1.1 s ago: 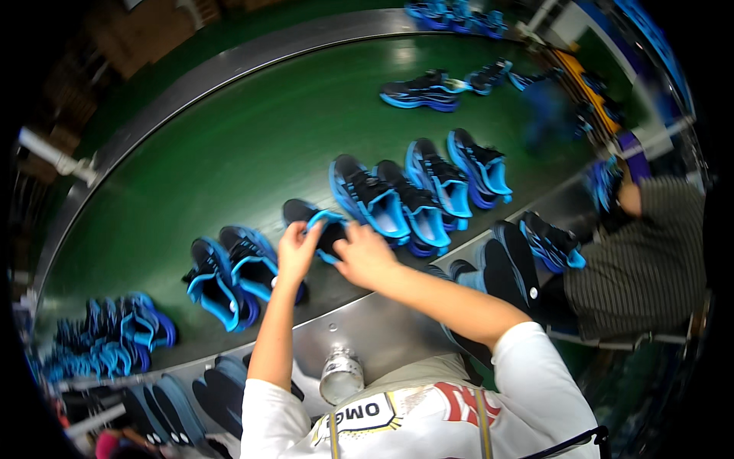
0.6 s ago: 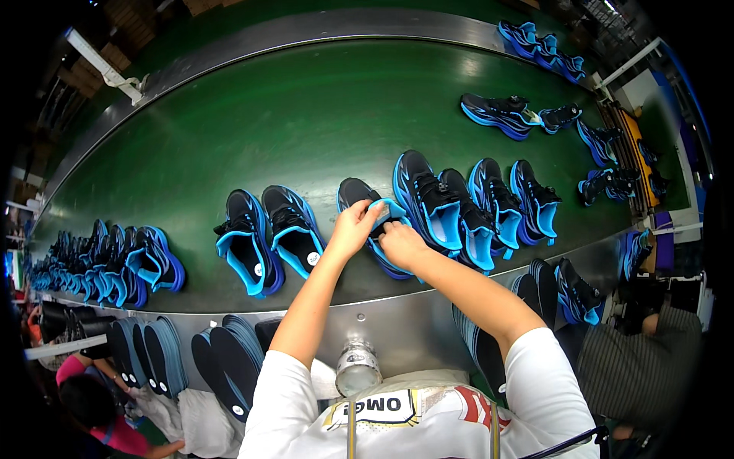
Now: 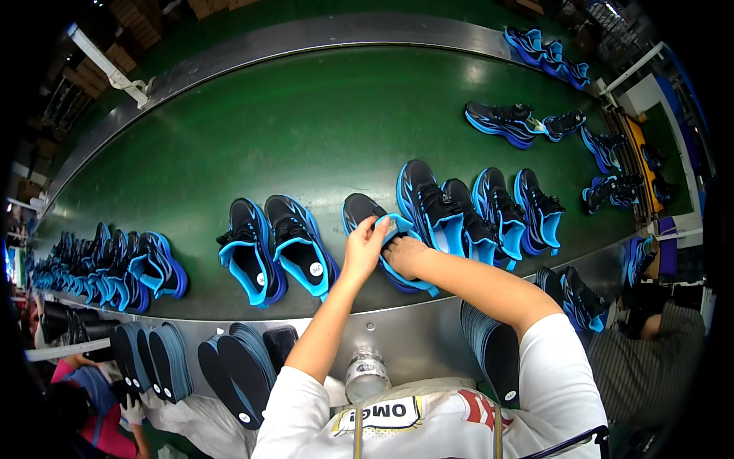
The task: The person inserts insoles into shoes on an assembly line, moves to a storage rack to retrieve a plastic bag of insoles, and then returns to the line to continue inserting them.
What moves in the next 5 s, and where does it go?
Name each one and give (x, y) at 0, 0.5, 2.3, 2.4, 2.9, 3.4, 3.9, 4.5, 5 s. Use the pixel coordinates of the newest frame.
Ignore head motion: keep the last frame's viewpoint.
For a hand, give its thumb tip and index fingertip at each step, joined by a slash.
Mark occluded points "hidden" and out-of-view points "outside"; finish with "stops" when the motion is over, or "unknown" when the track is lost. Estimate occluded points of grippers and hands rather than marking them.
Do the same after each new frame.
black and blue sneaker: (384, 239) (374, 233) (612, 296) (607, 310) (603, 302) stops
black and blue sneaker: (428, 207) (428, 207) (428, 207) (428, 207) (428, 207) (428, 207) (434, 217) (433, 236) (434, 236)
black insole with blue underside: (502, 361) (502, 361) (502, 361) (502, 361) (502, 361) (524, 343) (547, 252) (446, 244) (444, 246)
left hand: (385, 223)/(380, 224) (391, 241)/(380, 226) (381, 367)/(369, 376) (392, 369)/(381, 379) (401, 375)/(404, 366) (453, 321)/(462, 289) (486, 250)/(485, 217) (438, 207)/(423, 224) (446, 215)/(426, 215)
right hand: (401, 269)/(389, 255) (375, 256)/(368, 246) (604, 347)/(609, 345) (600, 348)/(604, 347) (565, 356)/(572, 346) (519, 382)/(535, 368) (551, 310)/(555, 290) (465, 258)/(467, 259) (461, 273)/(463, 263)

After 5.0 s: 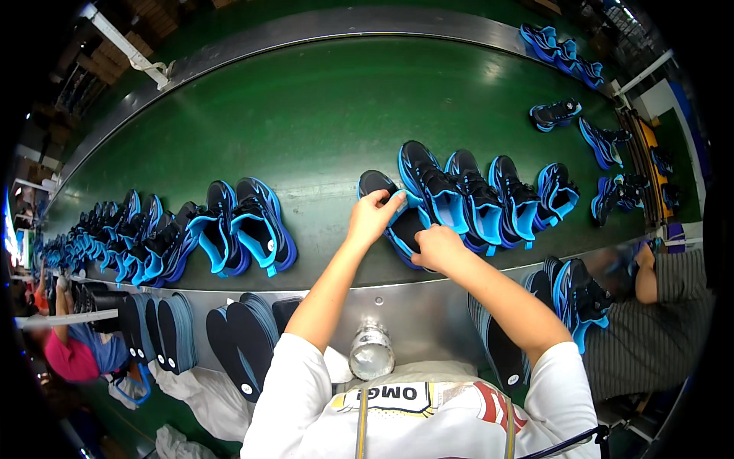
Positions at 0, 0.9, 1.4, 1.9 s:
left hand: (403, 196)/(389, 197) (402, 197)/(390, 214) (413, 213)/(404, 197) (396, 216)/(393, 199)
right hand: (420, 256)/(425, 247) (416, 248)/(417, 242) (390, 240)/(386, 230) (405, 269)/(425, 267)

